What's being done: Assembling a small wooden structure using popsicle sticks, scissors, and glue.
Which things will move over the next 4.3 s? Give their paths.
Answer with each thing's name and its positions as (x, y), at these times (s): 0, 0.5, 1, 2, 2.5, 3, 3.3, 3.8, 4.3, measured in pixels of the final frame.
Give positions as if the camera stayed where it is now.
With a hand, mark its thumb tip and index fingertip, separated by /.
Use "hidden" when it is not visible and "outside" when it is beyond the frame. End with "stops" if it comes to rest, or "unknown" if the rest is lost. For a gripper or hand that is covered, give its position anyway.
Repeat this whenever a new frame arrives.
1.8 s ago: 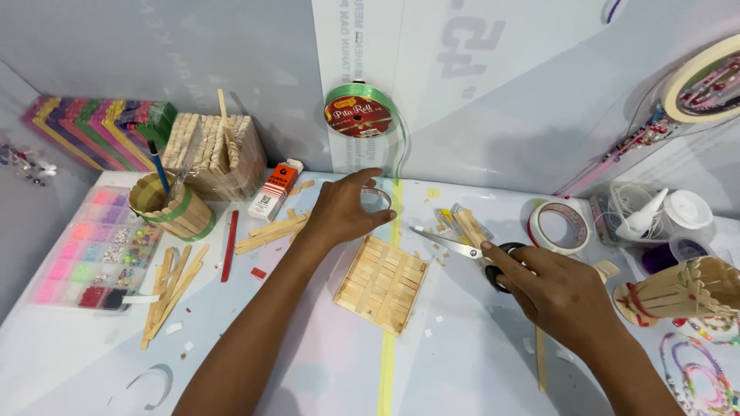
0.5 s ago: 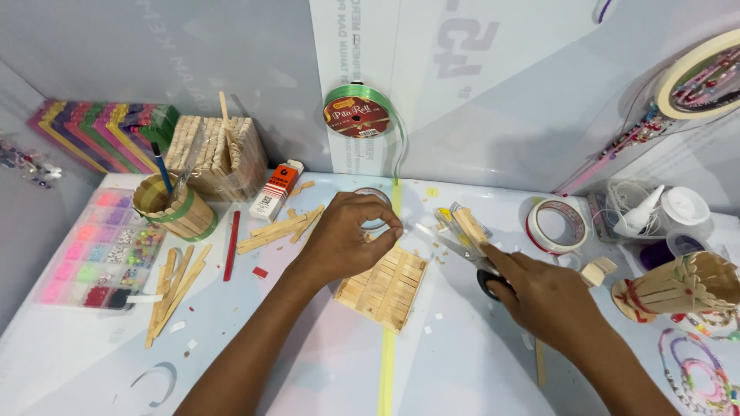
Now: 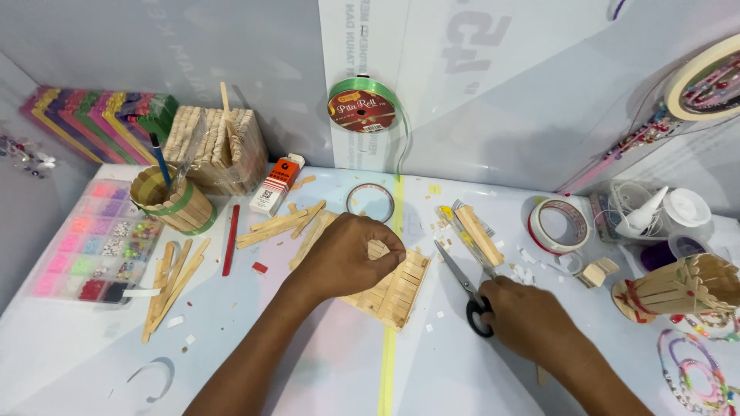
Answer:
black-handled scissors: (472, 294) (502, 312) stops
small piece of white tape: (414, 239) (413, 258) (415, 259) (411, 233) (411, 230) (404, 232) (407, 234) (412, 241) (414, 242)
left hand: (401, 254)/(400, 258) (400, 261)/(409, 264) (402, 260)/(414, 258) (410, 236)/(411, 231) (411, 238)/(411, 232) (402, 235)/(403, 237) (399, 237)/(400, 237) (407, 250)/(407, 247) (407, 244)/(410, 244)
right hand: (489, 316)/(489, 306) (429, 265)/(418, 259) (425, 262)/(421, 261) (424, 245)/(414, 229) (422, 245)/(415, 226) (414, 248)/(407, 227) (419, 246)/(412, 225) (423, 240)/(413, 236) (427, 238)/(421, 240)

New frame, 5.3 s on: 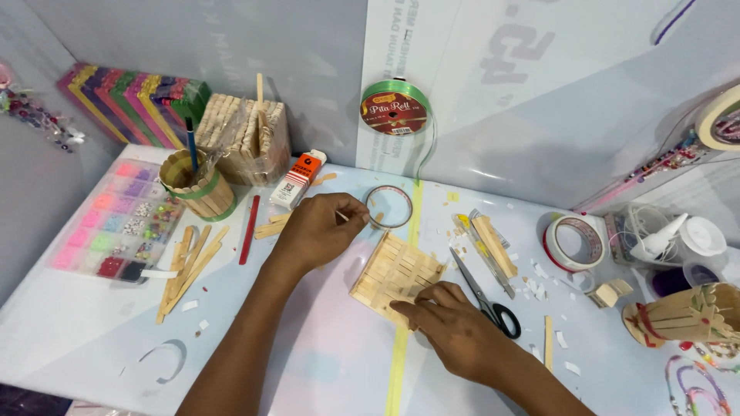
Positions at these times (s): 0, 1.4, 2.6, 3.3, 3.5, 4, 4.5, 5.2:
popsicle stick panel with side walls: (397, 278) (456, 263) (435, 257) (430, 255) (429, 255) stops
left hand: (366, 216)/(368, 222) (422, 274)/(440, 235) (424, 279)/(438, 240) (425, 279)/(439, 240) (425, 279)/(439, 240) (422, 276)/(438, 240) stops
right hand: (421, 321)/(395, 304) (493, 263)/(484, 243) (438, 273)/(427, 268) stops

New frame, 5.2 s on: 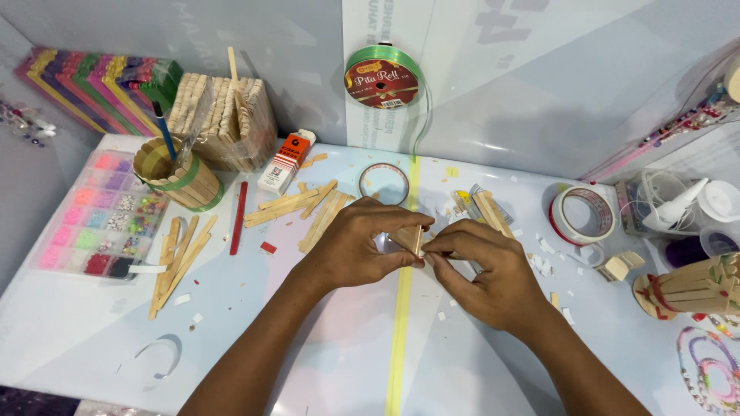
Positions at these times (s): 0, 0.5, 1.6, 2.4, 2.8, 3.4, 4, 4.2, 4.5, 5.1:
popsicle stick panel with side walls: (416, 240) (414, 240) (416, 241) (416, 242) (416, 241) (420, 242) (425, 220) (425, 203) (388, 207) (405, 206)
left hand: (414, 263)/(432, 224) (415, 261)/(431, 223) (415, 261)/(434, 221) (414, 261)/(433, 221) (417, 262)/(434, 222) (416, 262)/(433, 221) (408, 233)/(403, 155) (377, 186)/(360, 148) (343, 174)/(339, 156) (402, 207)/(397, 186)
right hand: (433, 256)/(422, 255) (434, 255)/(423, 254) (430, 253)/(421, 250) (428, 252)/(421, 253) (427, 252)/(422, 251) (437, 242)/(429, 240) (440, 234)/(438, 236) (437, 220)/(438, 218) (395, 223)/(398, 221) (407, 217)/(410, 224)

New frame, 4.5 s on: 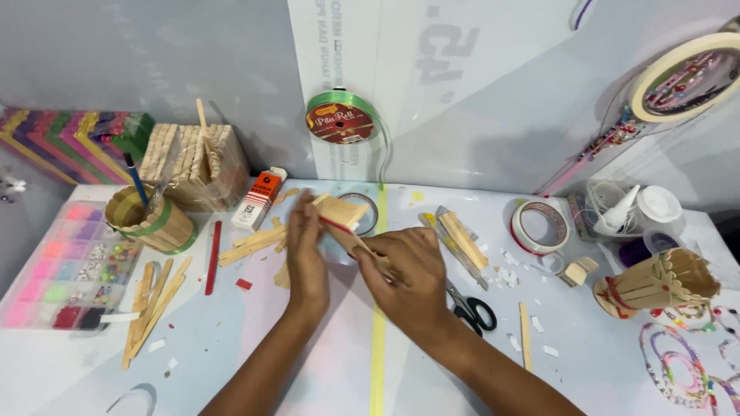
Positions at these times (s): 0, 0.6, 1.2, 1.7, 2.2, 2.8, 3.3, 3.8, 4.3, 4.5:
popsicle stick panel with side walls: (354, 233) (368, 231) (348, 261) (371, 282) (368, 290) (368, 292) (375, 307) (368, 316) stops
clear and yellow craft knife: (452, 247) (452, 247) (452, 247) (452, 247) (421, 246) (484, 226) (418, 283) (374, 338) (377, 332) (376, 330)
left hand: (310, 206)/(307, 190) (365, 232)/(358, 213) (326, 213)/(354, 241) (315, 215)/(347, 246) (319, 223)/(345, 254) (321, 226)/(343, 258) (331, 234)/(351, 269) (338, 242)/(355, 277) stops
right hand: (359, 247)/(361, 245) (371, 241)/(374, 248) (356, 274)/(362, 276) (467, 259)/(474, 242) (460, 265)/(469, 270) (486, 239)/(489, 237) (411, 284)/(423, 274) (385, 314)/(404, 308) (381, 311)/(398, 304) (381, 309)/(399, 302)

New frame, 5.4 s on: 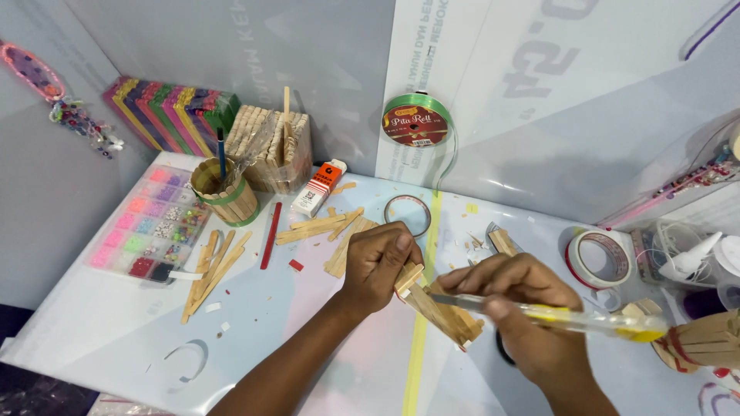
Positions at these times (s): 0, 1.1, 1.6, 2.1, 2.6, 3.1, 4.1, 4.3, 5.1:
popsicle stick panel with side walls: (437, 310) (450, 273) (456, 270) (450, 264) (451, 260) (450, 258) (436, 235) (436, 247) (454, 259)
clear and yellow craft knife: (548, 315) (452, 337) (451, 335) (459, 344) (462, 345) (460, 341) (449, 273) (456, 278) (441, 297)
left hand: (406, 235)/(419, 264) (425, 249)/(443, 258) (434, 275)/(426, 284) (401, 219)/(418, 197) (398, 220)/(407, 186) (399, 215)/(404, 189) (439, 247)/(424, 239) (432, 249)/(436, 215) (435, 264)/(448, 255)
right hand: (490, 303)/(491, 301) (470, 305)/(453, 302) (472, 300)/(453, 300) (478, 300)/(462, 300) (484, 299)/(467, 298) (477, 295)/(466, 295) (452, 270)/(452, 261) (467, 278)/(460, 264) (477, 280)/(465, 281)

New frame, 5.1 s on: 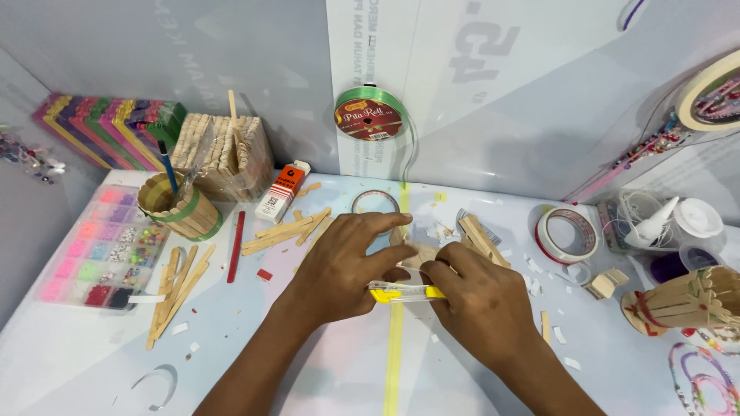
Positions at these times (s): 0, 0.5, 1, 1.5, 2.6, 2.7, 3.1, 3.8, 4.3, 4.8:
popsicle stick panel with side walls: (419, 253) (424, 251) (419, 249) (414, 259) (405, 232) (398, 229) (406, 244) (403, 270) (419, 277) (414, 243)
clear and yellow craft knife: (410, 292) (411, 292) (417, 297) (461, 272) (420, 270) (410, 275) (433, 280) (532, 256) (537, 274) (534, 294)
left hand: (400, 261)/(411, 250) (401, 260)/(400, 259) (399, 267)/(402, 210) (402, 268)/(411, 234) (417, 263)/(389, 260) (423, 254)/(386, 276) (388, 244)/(375, 261) (384, 237)/(405, 251) (407, 243)/(434, 254) (444, 279)/(445, 241)
right hand: (445, 271)/(432, 274) (450, 271)/(438, 277) (436, 267)/(431, 270) (438, 283)/(441, 270) (423, 267)/(429, 266) (421, 264)/(428, 276) (426, 285)/(425, 286) (544, 236)/(488, 267) (474, 268)/(464, 266) (469, 277)/(472, 264)

